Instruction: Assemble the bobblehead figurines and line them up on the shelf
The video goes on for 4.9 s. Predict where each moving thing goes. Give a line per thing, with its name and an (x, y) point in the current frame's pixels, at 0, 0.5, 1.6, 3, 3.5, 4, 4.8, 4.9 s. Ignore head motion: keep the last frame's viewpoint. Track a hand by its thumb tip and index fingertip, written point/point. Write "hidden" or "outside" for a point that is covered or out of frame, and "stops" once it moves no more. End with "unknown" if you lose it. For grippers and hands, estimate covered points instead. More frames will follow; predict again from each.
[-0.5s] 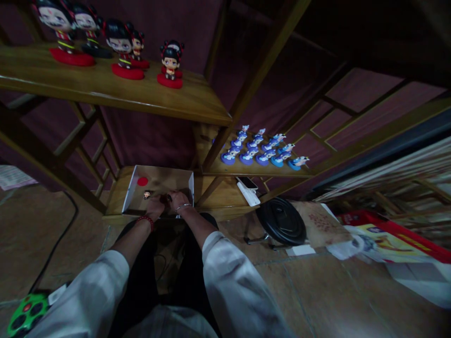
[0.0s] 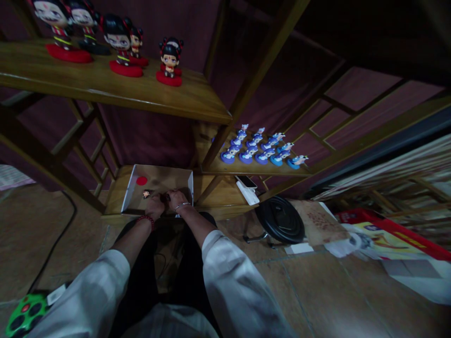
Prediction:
small black-haired figurine with red base: (165, 198) (165, 198) (164, 199) (166, 199) (168, 196) (164, 195) (157, 188) (156, 188)
left hand: (163, 203)/(164, 200) (162, 203)/(163, 200) (161, 202)/(163, 199) (158, 202)/(164, 200) (161, 198)/(165, 197) (162, 198)/(162, 196) (154, 194)/(152, 189) (153, 193)/(152, 188)
right hand: (168, 199)/(167, 196) (170, 201)/(167, 197) (171, 200)/(166, 197) (175, 204)/(170, 196) (168, 203)/(167, 195) (165, 203)/(162, 190) (156, 201)/(154, 184) (155, 201)/(154, 182)

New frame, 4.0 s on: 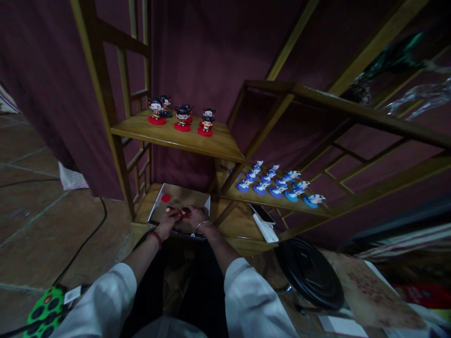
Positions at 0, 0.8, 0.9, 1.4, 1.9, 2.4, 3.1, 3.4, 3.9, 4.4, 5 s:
small black-haired figurine with red base: (184, 213) (183, 204) (183, 204) (186, 197) (188, 191) (195, 174) (190, 128) (182, 124) (174, 122) stops
left hand: (182, 215)/(182, 213) (181, 207)/(179, 204) (182, 207)/(180, 203) (184, 202)/(183, 194) (186, 201)/(184, 191) (191, 185)/(190, 175) (182, 136)/(182, 128) (176, 130)/(176, 126) (171, 129)/(170, 128) (181, 133)/(169, 130) (181, 132)/(169, 127)
right hand: (184, 220)/(183, 209) (180, 215)/(181, 201) (180, 214)/(181, 198) (182, 208)/(185, 188) (186, 206)/(188, 186) (192, 192)/(194, 171) (185, 145)/(188, 119) (178, 139)/(183, 113) (173, 139)/(176, 116) (186, 113)/(189, 98) (181, 115)/(180, 106)

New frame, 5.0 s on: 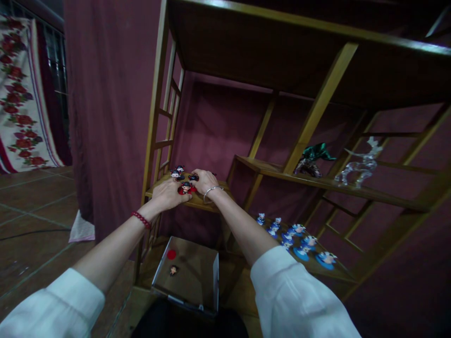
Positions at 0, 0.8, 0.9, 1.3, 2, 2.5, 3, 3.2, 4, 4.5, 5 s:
large-headed black-haired figurine with red base: (194, 180) (203, 191) (208, 192) (217, 195) (220, 193) (220, 194) (221, 194) (222, 193) (223, 191) (220, 189) (219, 189)
left hand: (192, 195)/(183, 190) (187, 194)/(180, 190) (188, 194)/(181, 191) (194, 194)/(185, 190) (195, 189)/(188, 184) (196, 189)/(187, 184) (193, 187)/(189, 184) (197, 190)/(197, 185) (213, 193)/(208, 184) (209, 193)/(205, 183) (208, 194)/(205, 183)
right hand: (192, 181)/(191, 175) (200, 192)/(199, 180) (205, 193)/(204, 183) (214, 195)/(213, 184) (219, 192)/(219, 181) (216, 200)/(224, 178) (218, 200)/(227, 180) (220, 200)/(229, 178) (221, 198)/(231, 175) (219, 196)/(228, 174) (217, 196)/(226, 173)

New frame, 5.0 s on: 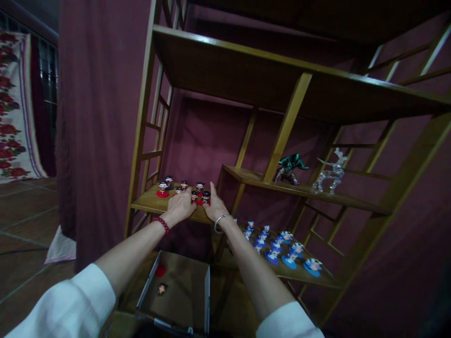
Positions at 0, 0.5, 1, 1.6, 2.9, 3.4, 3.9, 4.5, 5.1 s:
left hand: (194, 204)/(192, 193) (195, 203)/(193, 190) (194, 203)/(191, 191) (188, 203)/(188, 191) (173, 184)/(177, 182) (183, 181)/(187, 179) (184, 187)/(188, 186) stops
right hand: (204, 206)/(212, 182) (204, 205)/(212, 183) (203, 205)/(213, 184) (204, 204)/(212, 185) (204, 204)/(212, 185) (205, 204)/(211, 186) (208, 200)/(208, 185) (209, 196)/(206, 190) (205, 197)/(203, 189)

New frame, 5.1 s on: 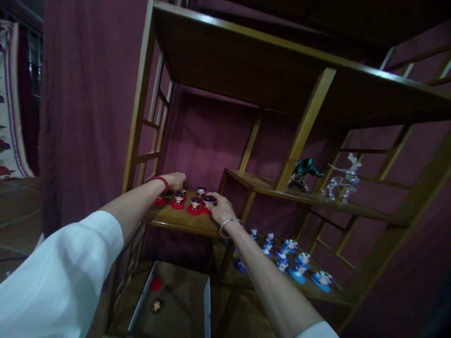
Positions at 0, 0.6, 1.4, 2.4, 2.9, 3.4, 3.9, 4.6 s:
large-headed black-haired figurine with red base: (209, 204) (198, 182) (186, 188) (188, 192) stops
small orange-faced figurine with red base: (183, 192) (178, 185) (174, 178) (187, 178) (207, 192) (219, 210) stops
left hand: (181, 193)/(184, 190) (176, 186)/(180, 184) (172, 178)/(176, 175) (184, 177)/(187, 175) (205, 190)/(207, 187) (213, 208)/(212, 203) stops
right hand: (207, 205)/(205, 195) (197, 184)/(197, 177) (186, 192)/(184, 186) (194, 179)/(191, 173) (218, 187)/(217, 172) (220, 214)/(223, 194) (214, 215)/(217, 195) (217, 216)/(220, 195)

